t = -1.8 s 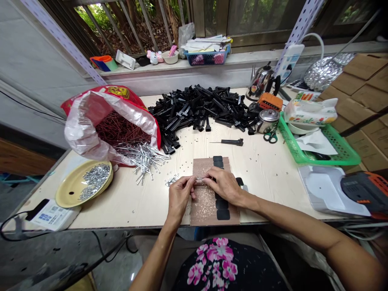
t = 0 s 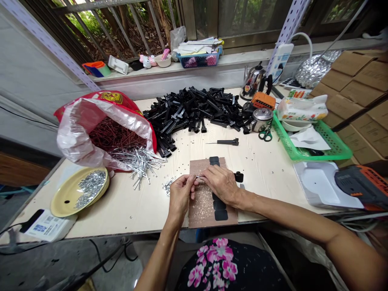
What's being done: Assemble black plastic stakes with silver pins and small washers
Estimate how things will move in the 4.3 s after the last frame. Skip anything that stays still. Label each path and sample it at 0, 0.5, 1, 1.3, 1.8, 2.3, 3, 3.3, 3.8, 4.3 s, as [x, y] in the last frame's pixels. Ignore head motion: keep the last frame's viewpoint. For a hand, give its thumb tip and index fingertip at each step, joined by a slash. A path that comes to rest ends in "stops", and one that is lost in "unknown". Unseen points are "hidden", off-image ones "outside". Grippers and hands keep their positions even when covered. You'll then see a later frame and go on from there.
black plastic stake with silver pin: [222, 177] [222, 177] [225, 178] [228, 177] [232, 177] [233, 175] [239, 161] [238, 177] [240, 170] [238, 174]
left hand: [196, 176]/[197, 182] [196, 177]/[197, 182] [201, 177]/[202, 184] [194, 173]/[201, 175] [205, 175]/[206, 179] [206, 175]/[205, 180] [193, 171]/[198, 169] [193, 173]/[200, 174] [185, 177]/[186, 174] [202, 180]/[202, 179]
right hand: [203, 177]/[204, 177] [204, 177]/[205, 178] [208, 179]/[207, 179] [210, 176]/[209, 175] [213, 177]/[212, 177] [214, 177]/[213, 179] [220, 161]/[220, 162] [222, 181]/[221, 184] [228, 170]/[221, 168] [226, 175]/[222, 173]

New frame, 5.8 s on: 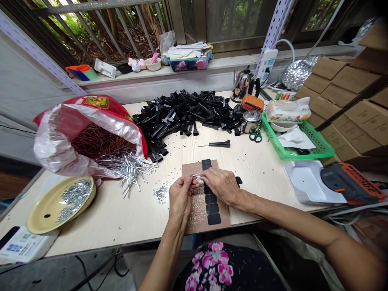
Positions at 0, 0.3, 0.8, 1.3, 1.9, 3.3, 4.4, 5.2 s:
black plastic stake with silver pin: [222, 179] [222, 177] [221, 178] [225, 174] [231, 162] [260, 165] stops
black plastic stake with silver pin: [218, 145] [218, 145] [218, 145] [218, 145] [218, 145] [220, 143] [198, 186] [207, 183]
left hand: [194, 176]/[193, 177] [195, 176]/[194, 178] [196, 177]/[195, 179] [197, 176]/[198, 178] [184, 176]/[181, 169] [175, 179]/[172, 173] [168, 191]/[171, 190] [175, 187]/[177, 184]
right hand: [203, 178]/[205, 178] [202, 177]/[205, 178] [202, 178]/[206, 180] [208, 174]/[206, 175] [215, 178]/[216, 183] [209, 147]/[208, 146] [182, 191]/[178, 188] [189, 185]/[189, 186]

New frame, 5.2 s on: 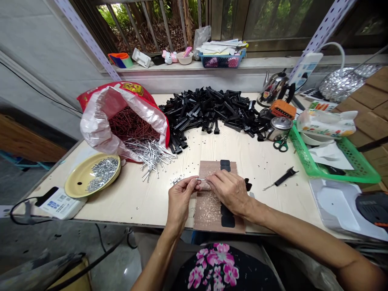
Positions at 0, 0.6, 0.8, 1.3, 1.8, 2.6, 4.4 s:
black plastic stake with silver pin: [229, 183] [230, 183] [229, 183] [252, 166] [253, 162] [256, 165] hidden
right hand: [211, 181]/[209, 182] [211, 181]/[210, 182] [209, 181]/[209, 182] [232, 164]/[232, 165] [235, 179]/[232, 186] [235, 181]/[234, 185] [324, 263]/[319, 248]

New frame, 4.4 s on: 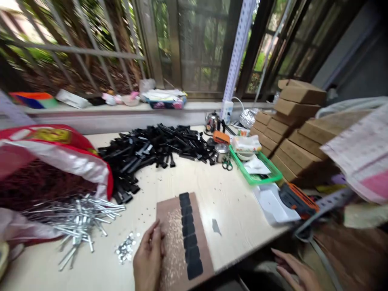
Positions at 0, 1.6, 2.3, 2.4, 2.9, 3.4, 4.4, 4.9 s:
bunch of black plastic stakes: hidden [149, 192] [153, 196] [148, 195] [136, 192] [112, 209] [30, 289] [59, 277]
left hand: [159, 229]/[157, 223] [158, 184]/[164, 186] [158, 190]/[161, 190] [155, 192]/[157, 189] [148, 192]/[146, 188] [126, 206]/[132, 197] [70, 271]/[68, 265] [88, 270]/[77, 268]
right hand: [281, 268]/[274, 254] [182, 167]/[178, 165] [166, 202]/[152, 197] [166, 204]/[147, 195] [167, 161]/[165, 162] [131, 213]/[120, 208] [106, 206]/[111, 206] [65, 241]/[72, 238]

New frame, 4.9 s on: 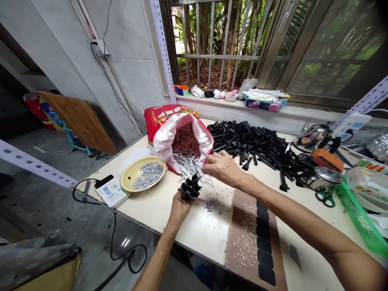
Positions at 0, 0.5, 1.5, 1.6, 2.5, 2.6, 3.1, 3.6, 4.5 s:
bunch of black plastic stakes: [189, 189] [188, 186] [186, 183] [186, 185] [186, 183] [183, 183] [183, 183] [186, 181] [191, 178]
left hand: [200, 196]/[195, 191] [203, 191]/[198, 183] [202, 190]/[198, 188] [201, 190]/[197, 187] [201, 190]/[197, 188] [199, 188]/[196, 187] [198, 187]/[194, 184] unknown
right hand: [205, 173]/[205, 174] [222, 189]/[220, 190] [211, 178]/[213, 180] [211, 182]/[213, 184] [207, 171]/[204, 160] [209, 168]/[208, 162] [212, 176]/[211, 177] [214, 170]/[213, 172] [205, 163]/[195, 158]

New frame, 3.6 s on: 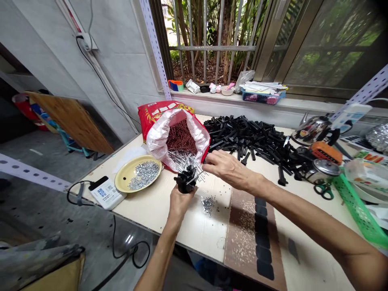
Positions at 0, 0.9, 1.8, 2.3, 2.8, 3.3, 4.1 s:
bunch of black plastic stakes: [181, 181] [186, 177] [189, 177] [179, 171] [188, 173] [194, 176] [176, 170]
silver pin: hidden hidden hidden [203, 168] [200, 159] hidden hidden
right hand: [208, 168]/[207, 170] [198, 162]/[187, 157] [200, 167]/[188, 164] [209, 172]/[210, 175] [215, 153]/[210, 153] [202, 161]/[195, 163] [220, 163]/[213, 153]

